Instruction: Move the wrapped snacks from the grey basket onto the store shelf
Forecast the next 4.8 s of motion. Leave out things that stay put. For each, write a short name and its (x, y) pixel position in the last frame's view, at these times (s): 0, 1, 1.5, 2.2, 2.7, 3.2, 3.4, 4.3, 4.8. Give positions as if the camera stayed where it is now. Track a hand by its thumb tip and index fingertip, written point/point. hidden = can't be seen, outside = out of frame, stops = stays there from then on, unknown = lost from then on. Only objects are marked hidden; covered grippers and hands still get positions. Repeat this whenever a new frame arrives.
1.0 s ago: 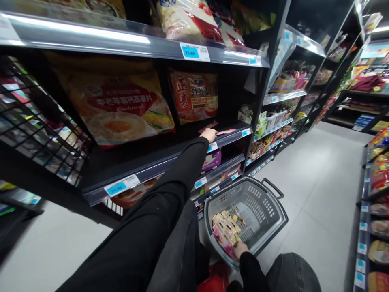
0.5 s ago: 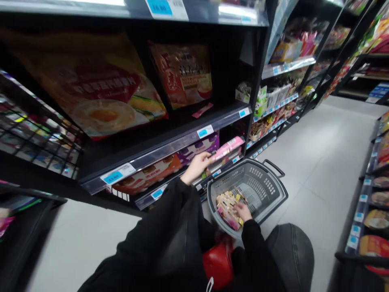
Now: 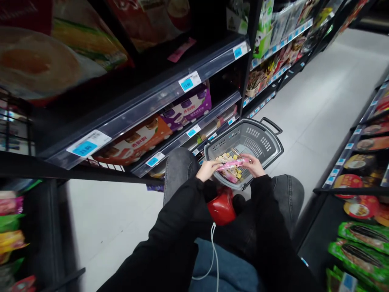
pink wrapped snack stick: (232, 164) (231, 168) (230, 176) (233, 160) (214, 166) (228, 160) (230, 160) (235, 167) (235, 163)
left hand: (221, 165)/(223, 166) (227, 169)/(227, 169) (231, 179)/(230, 179) (219, 158)/(219, 154) (215, 154)/(214, 154) (229, 168)/(229, 167) (229, 173)/(229, 170) (232, 172)/(231, 176) (228, 170)/(226, 168)
right hand: (242, 163)/(241, 156) (236, 161)/(237, 158) (242, 157)/(240, 158) (248, 157)/(246, 156) (218, 176)/(217, 174) (229, 165)/(233, 163) (230, 164)/(236, 161) (249, 156)/(247, 156) (243, 159)/(245, 156)

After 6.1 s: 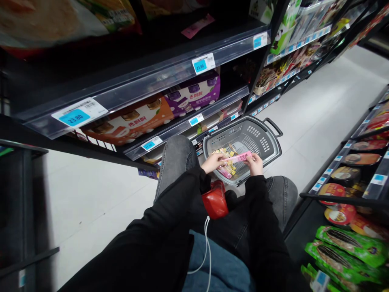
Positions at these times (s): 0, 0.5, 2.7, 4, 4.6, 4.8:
pink wrapped snack stick: (198, 25) (198, 25) (198, 25) (235, 156) (229, 156) (230, 157)
left hand: (227, 163)/(227, 162) (230, 167)/(226, 168) (200, 96)/(203, 97) (220, 148)/(217, 146) (219, 156)/(218, 151) (219, 155)/(218, 153)
right hand: (246, 155)/(249, 156) (250, 153)/(252, 155) (228, 171)/(228, 172) (248, 151)/(242, 150) (243, 160)/(242, 155) (243, 160)/(241, 157)

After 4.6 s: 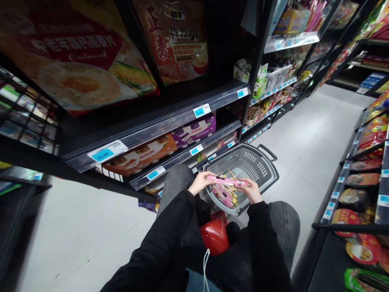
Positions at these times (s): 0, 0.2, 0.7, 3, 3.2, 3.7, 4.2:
pink wrapped snack stick: (227, 182) (226, 183) (224, 182) (216, 178) (218, 179) (228, 183) (230, 181)
left hand: (217, 182)/(217, 177) (217, 181)/(217, 179) (218, 179)/(218, 174) (223, 188)/(222, 184) (224, 191)/(224, 187) (224, 201)/(226, 194) (225, 191)/(227, 181)
right hand: (240, 184)/(239, 180) (240, 185)/(239, 182) (240, 181)/(241, 178) (216, 192)/(215, 189) (224, 186)/(227, 188) (239, 179)/(238, 181) (251, 176)/(251, 179)

